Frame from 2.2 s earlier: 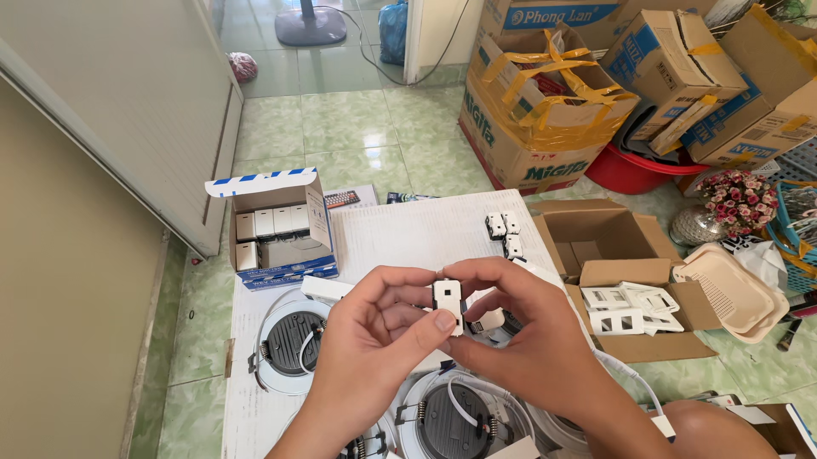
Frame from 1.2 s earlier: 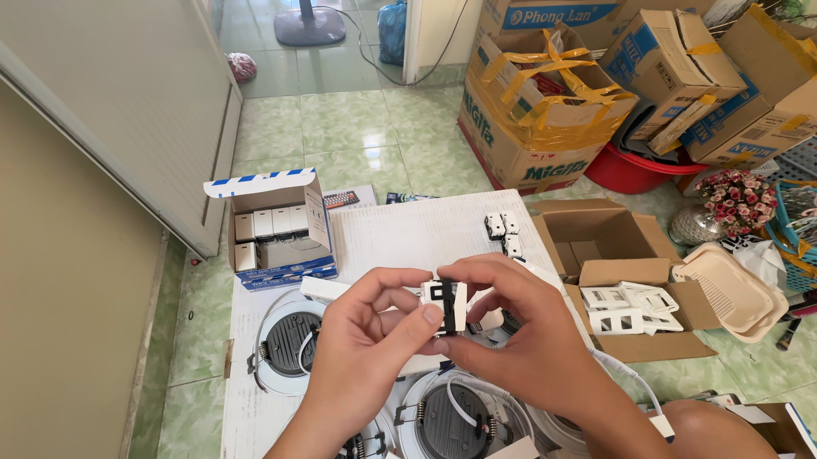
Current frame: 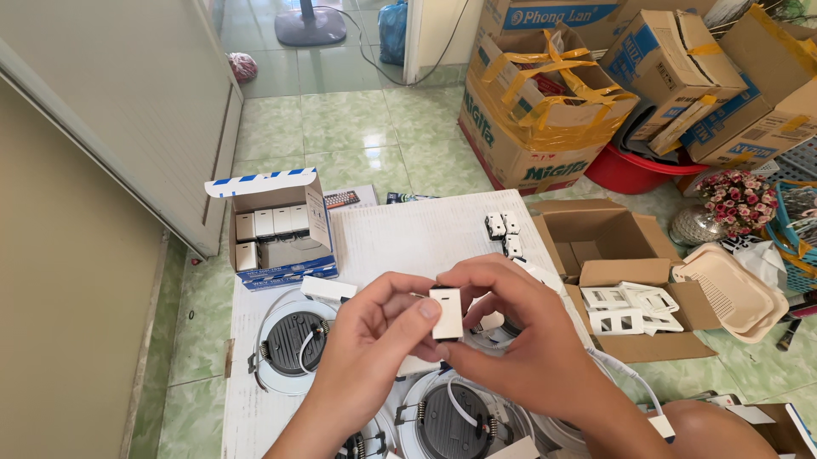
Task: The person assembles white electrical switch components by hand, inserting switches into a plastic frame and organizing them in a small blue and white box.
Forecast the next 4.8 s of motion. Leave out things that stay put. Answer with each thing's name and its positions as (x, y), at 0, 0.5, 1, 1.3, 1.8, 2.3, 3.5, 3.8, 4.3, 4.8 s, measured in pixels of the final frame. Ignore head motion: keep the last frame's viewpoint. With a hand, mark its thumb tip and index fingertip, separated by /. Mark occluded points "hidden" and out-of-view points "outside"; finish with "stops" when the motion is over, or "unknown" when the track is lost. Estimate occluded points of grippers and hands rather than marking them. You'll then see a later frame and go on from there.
white and black switch module: (446, 314) (436, 326) (445, 310) (437, 325) (445, 309) (440, 308) (259, 241) (258, 242) (259, 245) (263, 251)
left hand: (435, 303)/(441, 296) (423, 295)/(431, 320) (443, 326)/(436, 309) (423, 297)/(438, 313) (441, 327)/(442, 303) (443, 322)/(436, 298) (245, 279)/(238, 272) (244, 259)/(237, 267) (238, 265)/(237, 272) (257, 258)/(233, 279)
right hand: (444, 341)/(437, 282) (442, 356)/(428, 303) (439, 340)/(440, 283) (438, 358)/(428, 297) (432, 346)/(438, 283) (440, 337)/(430, 283) (274, 254)/(271, 230) (267, 247)/(268, 231) (283, 250)/(276, 241) (260, 247)/(260, 229)

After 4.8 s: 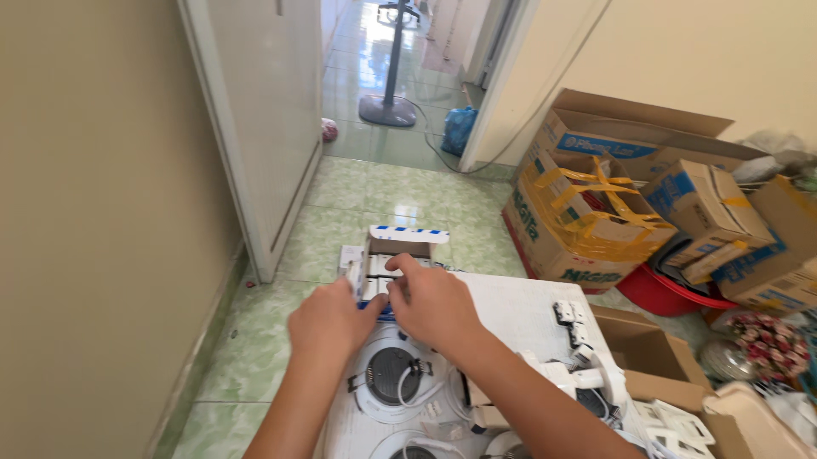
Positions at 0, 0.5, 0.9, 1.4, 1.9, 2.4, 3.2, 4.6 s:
white and black switch module: (563, 312) (564, 311) (543, 315) (542, 378) (540, 373) stops
left hand: (383, 296)/(352, 309) (446, 347)/(417, 359) (479, 374)/(461, 379) (584, 414)/(567, 347) (559, 399)/(550, 347) (558, 398)/(549, 341) (565, 399)/(556, 351) (562, 401)/(546, 346)
right hand: (395, 287)/(392, 272) (571, 324)/(552, 301) (547, 323)/(538, 311) (567, 370)/(528, 350) (553, 390)/(527, 361) (550, 390)/(530, 352) (563, 404)/(534, 356) (563, 387)/(536, 349)

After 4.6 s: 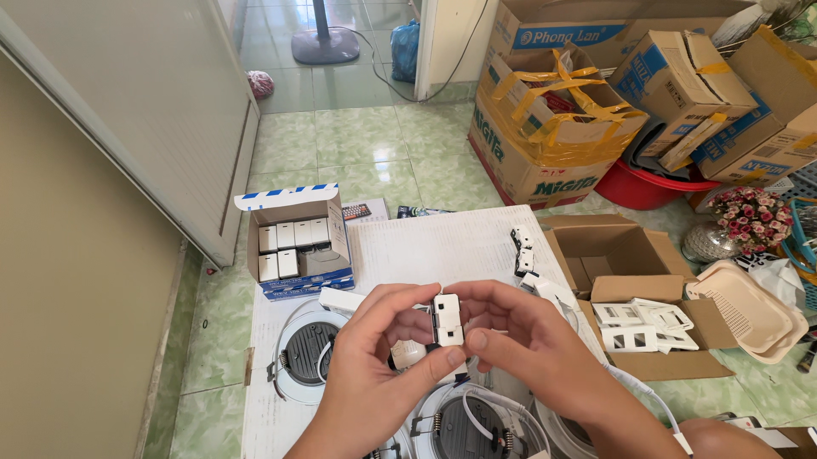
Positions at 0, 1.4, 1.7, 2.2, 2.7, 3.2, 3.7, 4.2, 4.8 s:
left hand: (462, 353)/(442, 293) (460, 352)/(447, 303) (436, 359)/(447, 295) (454, 352)/(441, 296) (458, 352)/(448, 303) (436, 339)/(433, 308) (435, 336)/(436, 311) stops
right hand: (468, 335)/(446, 294) (460, 337)/(450, 322) (460, 348)/(453, 302) (454, 353)/(448, 294) (450, 355)/(447, 302) (438, 367)/(437, 303) (440, 364)/(443, 304) (435, 357)/(442, 302) (435, 367)/(442, 307)

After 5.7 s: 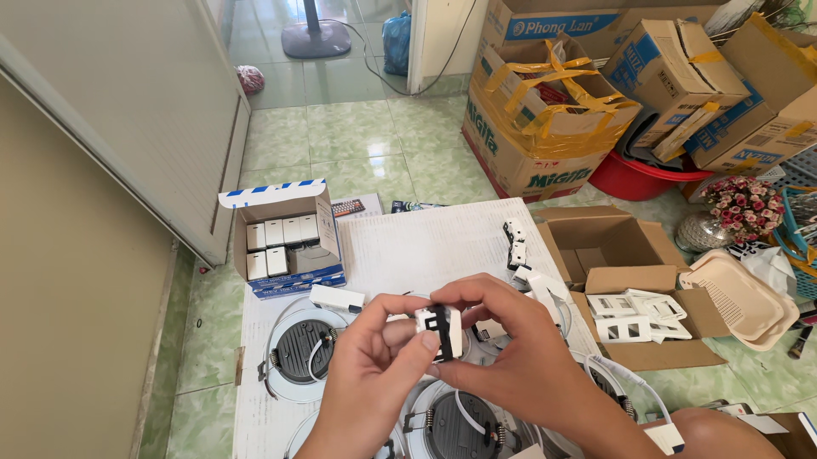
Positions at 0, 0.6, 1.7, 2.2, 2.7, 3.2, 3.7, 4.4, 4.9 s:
white and black switch module: (439, 333) (443, 331) (430, 343) (435, 332) (431, 333) (432, 330) (315, 277) (289, 257) (288, 257)
left hand: (431, 337)/(433, 313) (427, 330)/(435, 308) (418, 321)/(422, 345) (436, 349)/(432, 342) (425, 334)/(422, 329) (430, 346)/(424, 335) (178, 279)/(196, 292) (213, 283)/(206, 277) (272, 296)/(256, 330)
right hand: (441, 361)/(434, 301) (425, 371)/(432, 301) (422, 375)/(422, 312) (424, 371)/(427, 306) (417, 369)/(421, 307) (426, 362)/(420, 304) (309, 310)/(297, 263) (302, 276)/(293, 240) (404, 215)/(397, 206)

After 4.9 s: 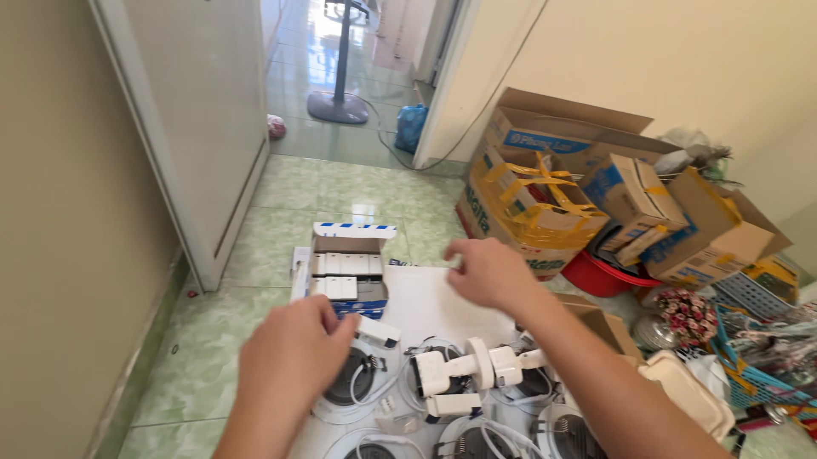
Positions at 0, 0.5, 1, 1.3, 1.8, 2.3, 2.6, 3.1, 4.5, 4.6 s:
white and black switch module: (520, 301) (519, 303) (468, 311) (470, 334) (471, 341) (484, 355) (484, 354) (481, 353) (480, 357) (482, 360)
left hand: (353, 317)/(334, 344) (399, 366)/(413, 362) (479, 351)/(453, 327) (490, 364)/(463, 323) (487, 369)/(462, 323) (492, 378)/(478, 331) (495, 382)/(474, 329) (489, 379)/(479, 335) (493, 383)/(479, 335) (496, 386)/(485, 337)
right hand: (453, 270)/(443, 262) (507, 293)/(513, 296) (477, 324)/(470, 296) (474, 364)/(482, 330) (491, 364)/(481, 328) (494, 374)/(480, 335) (487, 381)/(484, 340) (502, 370)/(484, 342) (496, 386)/(480, 333) (501, 380)/(483, 337)

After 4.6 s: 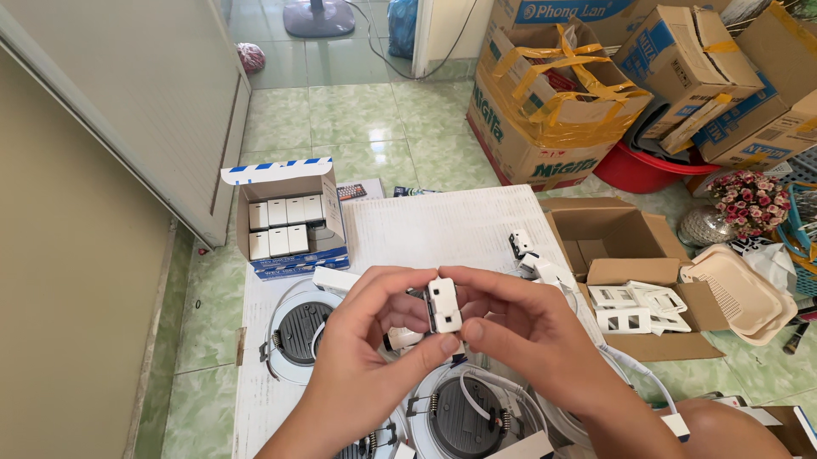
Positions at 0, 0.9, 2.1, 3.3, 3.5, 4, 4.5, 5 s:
left hand: (454, 339)/(438, 280) (449, 330)/(443, 284) (449, 329)/(440, 278) (438, 328)/(432, 291) (435, 325)/(430, 291) (428, 312)/(427, 292) (440, 326)/(428, 294) (443, 325)/(431, 294)
right hand: (465, 329)/(446, 276) (443, 337)/(440, 292) (446, 337)/(441, 282) (434, 347)/(437, 285) (431, 349)/(438, 285) (437, 342)/(438, 282) stops

